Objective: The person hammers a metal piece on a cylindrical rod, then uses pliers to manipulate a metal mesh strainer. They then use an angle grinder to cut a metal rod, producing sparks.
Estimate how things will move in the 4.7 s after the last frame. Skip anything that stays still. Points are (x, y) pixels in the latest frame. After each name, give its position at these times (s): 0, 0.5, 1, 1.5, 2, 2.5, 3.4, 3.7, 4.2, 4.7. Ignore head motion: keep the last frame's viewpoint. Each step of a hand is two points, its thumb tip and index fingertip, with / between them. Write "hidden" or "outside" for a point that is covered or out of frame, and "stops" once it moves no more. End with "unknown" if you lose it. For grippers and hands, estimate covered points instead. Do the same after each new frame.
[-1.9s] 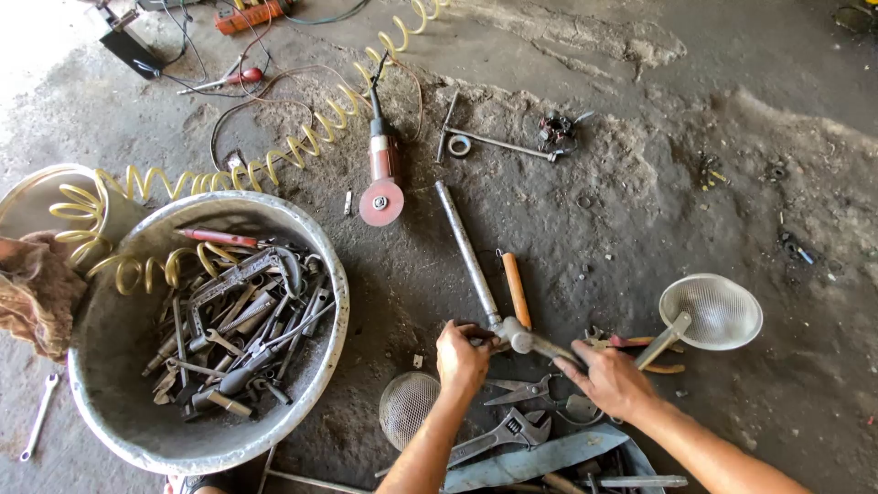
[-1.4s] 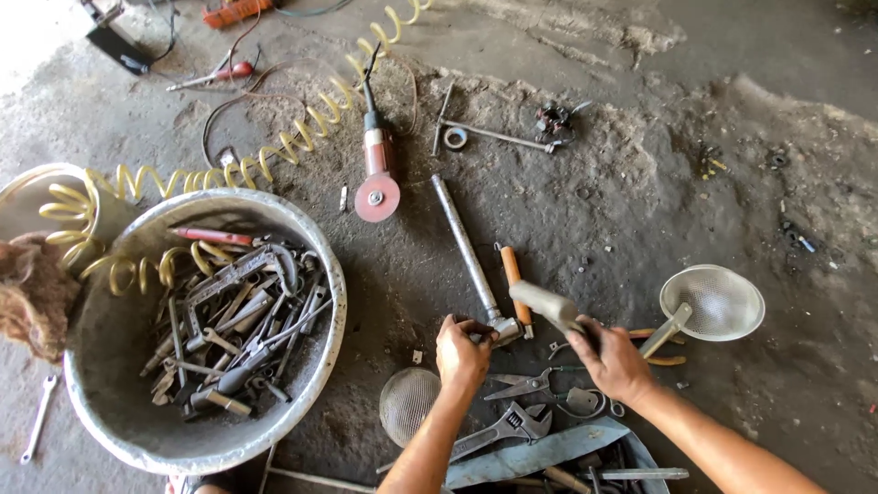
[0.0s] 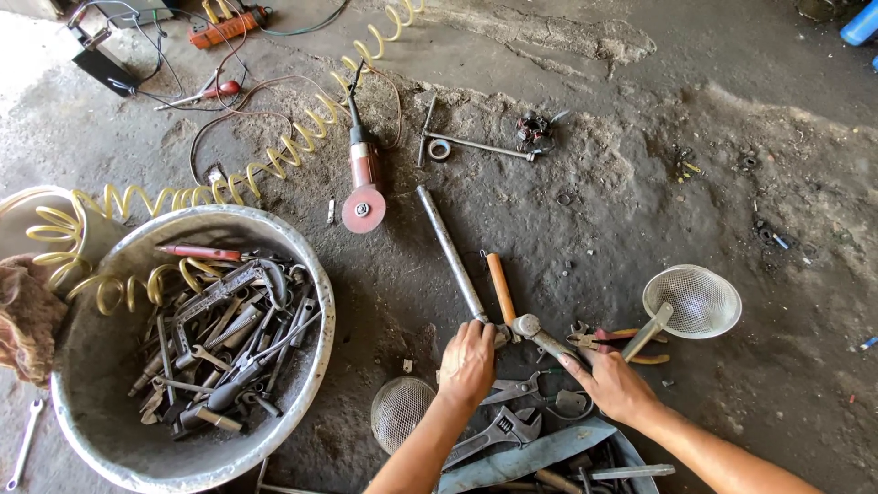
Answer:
small steel hammer with metal handle: (549, 343) (539, 338) (526, 354) (526, 353) (525, 350) (526, 350) (531, 344) (532, 340) (536, 341) (534, 348)
left hand: (482, 349)/(486, 334) (483, 333)/(479, 339) (480, 330)/(465, 320) (484, 331)/(468, 321) (476, 331)/(459, 341) (477, 333)/(463, 341) (476, 330)/(464, 338) (477, 331)/(463, 339) (479, 338)/(468, 327) (480, 344)/(484, 312)
right hand: (566, 357)/(578, 353) (553, 357)/(572, 373) (562, 375)/(542, 363) (538, 365)/(553, 368) (539, 364)/(551, 362) (540, 364)/(553, 359) (542, 359)/(550, 340) (543, 354)/(552, 340) (551, 355)/(564, 356) (547, 361)/(562, 365)

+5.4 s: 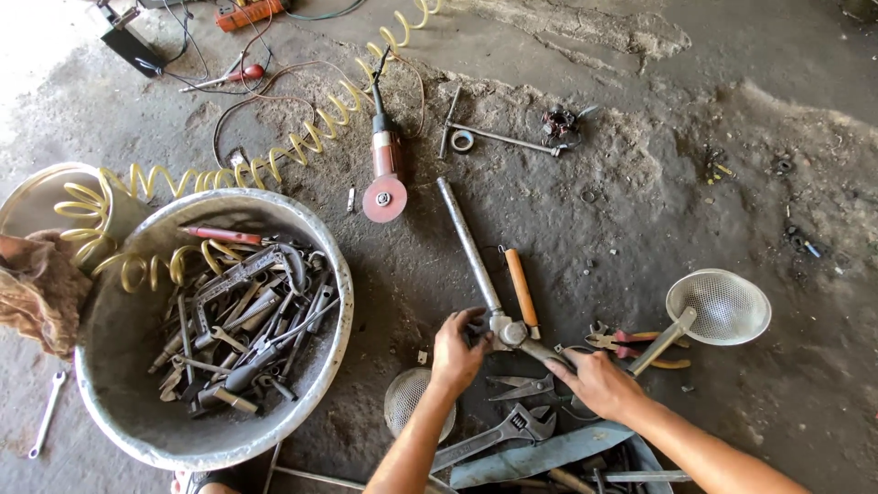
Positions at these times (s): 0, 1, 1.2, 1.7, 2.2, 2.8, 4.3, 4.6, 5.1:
small steel hammer with metal handle: (536, 350) (569, 331) (557, 337) (543, 335) (543, 330) (549, 344) (544, 333) (541, 344) (540, 336)
left hand: (488, 336)/(481, 310) (497, 356)/(497, 316) (500, 358)/(493, 308) (494, 341)/(460, 310) (492, 346)/(494, 320) (493, 355)/(498, 331) (488, 328)/(478, 315) (490, 330)/(474, 308) (491, 336)/(470, 308)
right hand: (550, 363)/(565, 364) (584, 352)/(586, 351) (573, 356)/(584, 365) (556, 347)/(574, 352) (557, 342)/(575, 340) (563, 359)/(577, 350) (561, 348)/(578, 337) (554, 359)/(576, 361) (557, 349)/(575, 349)

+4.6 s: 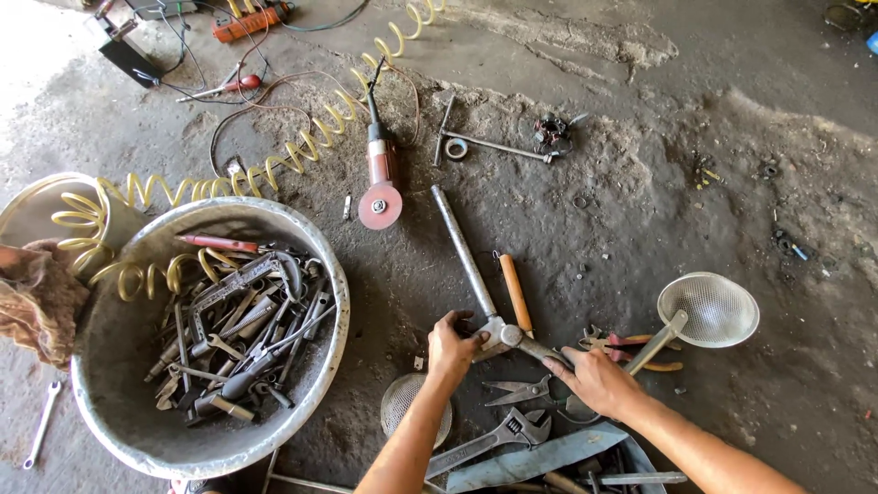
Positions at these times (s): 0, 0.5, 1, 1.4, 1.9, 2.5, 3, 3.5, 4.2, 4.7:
small steel hammer with metal handle: (535, 349) (534, 340) (539, 340) (529, 350) (534, 351) (539, 338) (535, 354) (523, 359) (523, 364) (548, 349)
small flat metal plate: (490, 333) (491, 336) (493, 332) (489, 334) (494, 331) (494, 332) (492, 333) (492, 335) (491, 337) (504, 346)
left hand: (485, 335)/(469, 314) (485, 341)/(464, 314) (484, 337)/(477, 325) (481, 342)/(462, 311) (482, 338)/(457, 304) (480, 341)/(470, 314) (489, 326)/(484, 320) (456, 313)/(456, 321) (476, 327)/(474, 328) (493, 345)/(491, 317)
right hand: (548, 363)/(569, 366) (551, 353)/(568, 353) (554, 351)/(568, 353) (544, 361)/(562, 363) (547, 365)/(554, 366) (549, 351)/(562, 344) (553, 368)/(567, 369) (537, 372)/(551, 370) (539, 376)/(556, 381) (565, 364)/(572, 365)

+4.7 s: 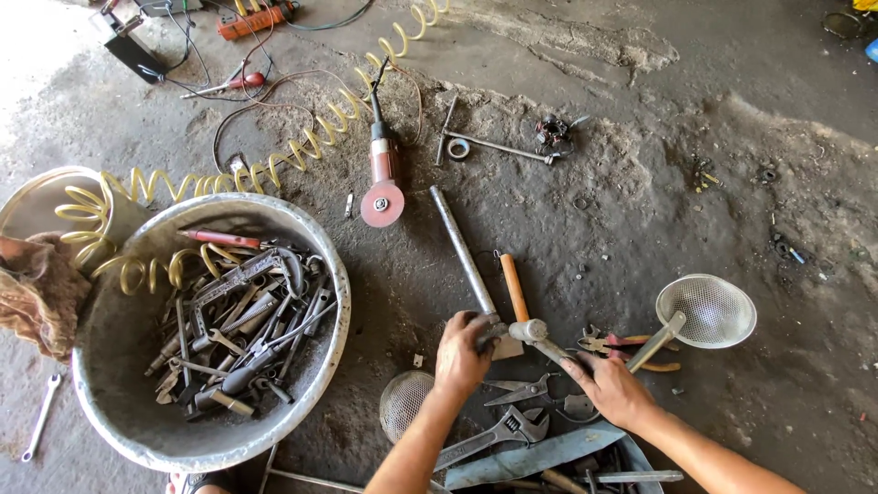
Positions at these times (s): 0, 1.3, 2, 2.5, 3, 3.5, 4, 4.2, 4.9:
small steel hammer with metal handle: (549, 349) (532, 347) (517, 346) (536, 350) (534, 347) (521, 354) (585, 342) (574, 353) (590, 373)
small flat metal plate: (505, 344) (496, 350) (497, 351) (496, 346) (493, 350) (490, 356) (500, 364) (502, 368) (374, 349)
left hand: (494, 343)/(493, 316) (497, 360)/(499, 366) (497, 359)/(501, 366) (495, 355)/(496, 361) (492, 359)/(494, 366) (490, 365)/(491, 371) (494, 373)/(483, 372) (502, 375)/(491, 360) (358, 334)/(366, 337)
right hand: (565, 363)/(572, 364) (546, 358)/(562, 352) (527, 354)/(542, 358) (549, 362)/(562, 362) (548, 360)/(562, 350) (535, 362)/(557, 372) (605, 370)/(621, 370) (573, 375)/(585, 369) (448, 470)/(455, 459)

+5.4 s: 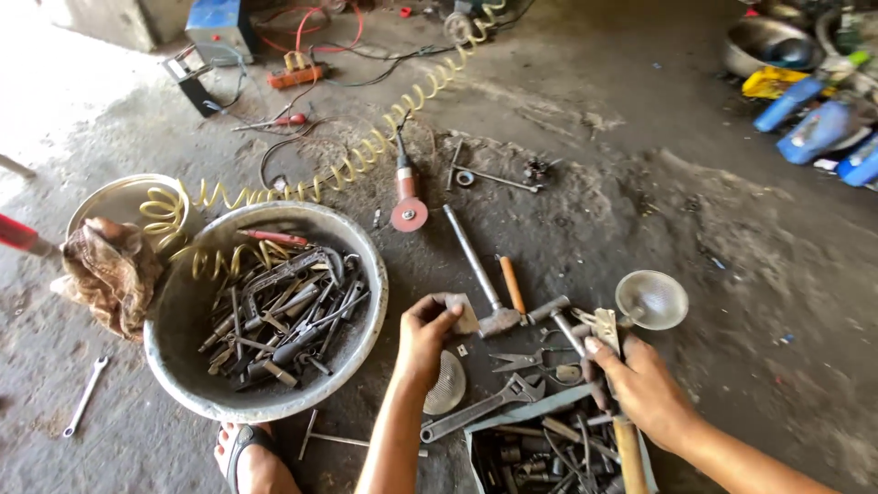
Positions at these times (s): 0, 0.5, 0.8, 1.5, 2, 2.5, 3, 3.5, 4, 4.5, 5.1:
small flat metal plate: (461, 314) (473, 307) (488, 334) (478, 317) (487, 310) (483, 311) (482, 313) (479, 310) (475, 314) stops
metal gripping tool with wooden handle: (615, 384) (555, 402) (520, 383) (512, 344) (521, 333) (537, 344) (534, 346) (520, 342) (518, 354) (510, 351) (505, 354)
left hand: (458, 306)/(459, 303) (471, 299)/(472, 299) (484, 330)/(486, 321) (471, 310)/(475, 299) (481, 310)/(490, 292) (478, 310)/(487, 295) (478, 312)/(485, 296) (475, 309)/(482, 294) (480, 307)/(466, 308) (491, 308)/(488, 319) (481, 302)/(482, 314)
right hand: (588, 345)/(582, 353) (546, 369)/(549, 368) (511, 356)/(507, 346) (501, 348)/(511, 312) (531, 328)/(520, 300) (566, 314)/(526, 349) (554, 312)/(521, 348) (525, 327)/(506, 315) (513, 355)/(516, 345) (509, 351)/(505, 345) (500, 350)/(502, 354)

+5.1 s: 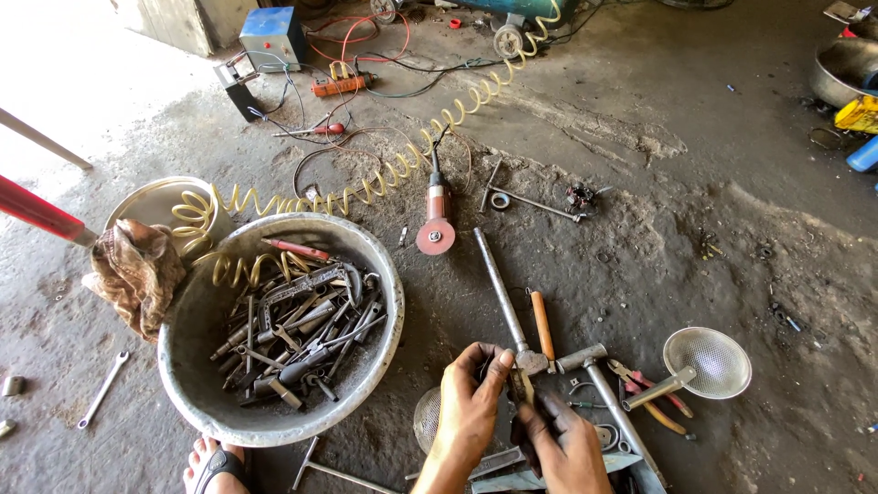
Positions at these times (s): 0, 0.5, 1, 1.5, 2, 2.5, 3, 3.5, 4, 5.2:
metal gripping tool with wooden handle: (527, 409) (523, 410) (528, 415) (521, 416) (520, 412) (537, 411) (537, 413) (539, 414) (534, 411) (577, 421)
left hand: (510, 354)/(508, 366) (503, 356)/(504, 367) (512, 376)/(525, 380) (505, 370)/(515, 376) (497, 363)/(509, 371) (510, 392)/(525, 374) (515, 389)/(528, 377) (519, 388)/(534, 374) (516, 384)/(525, 374) (524, 419)/(501, 426)
right hand: (522, 405)/(523, 408) (520, 405)/(521, 397) (521, 412)/(514, 406) (525, 411)/(510, 414) (510, 434)/(516, 384) (523, 434)/(548, 390) (512, 434)/(533, 405) (514, 426)/(525, 418) (526, 420)/(537, 395) (576, 391)/(563, 375)

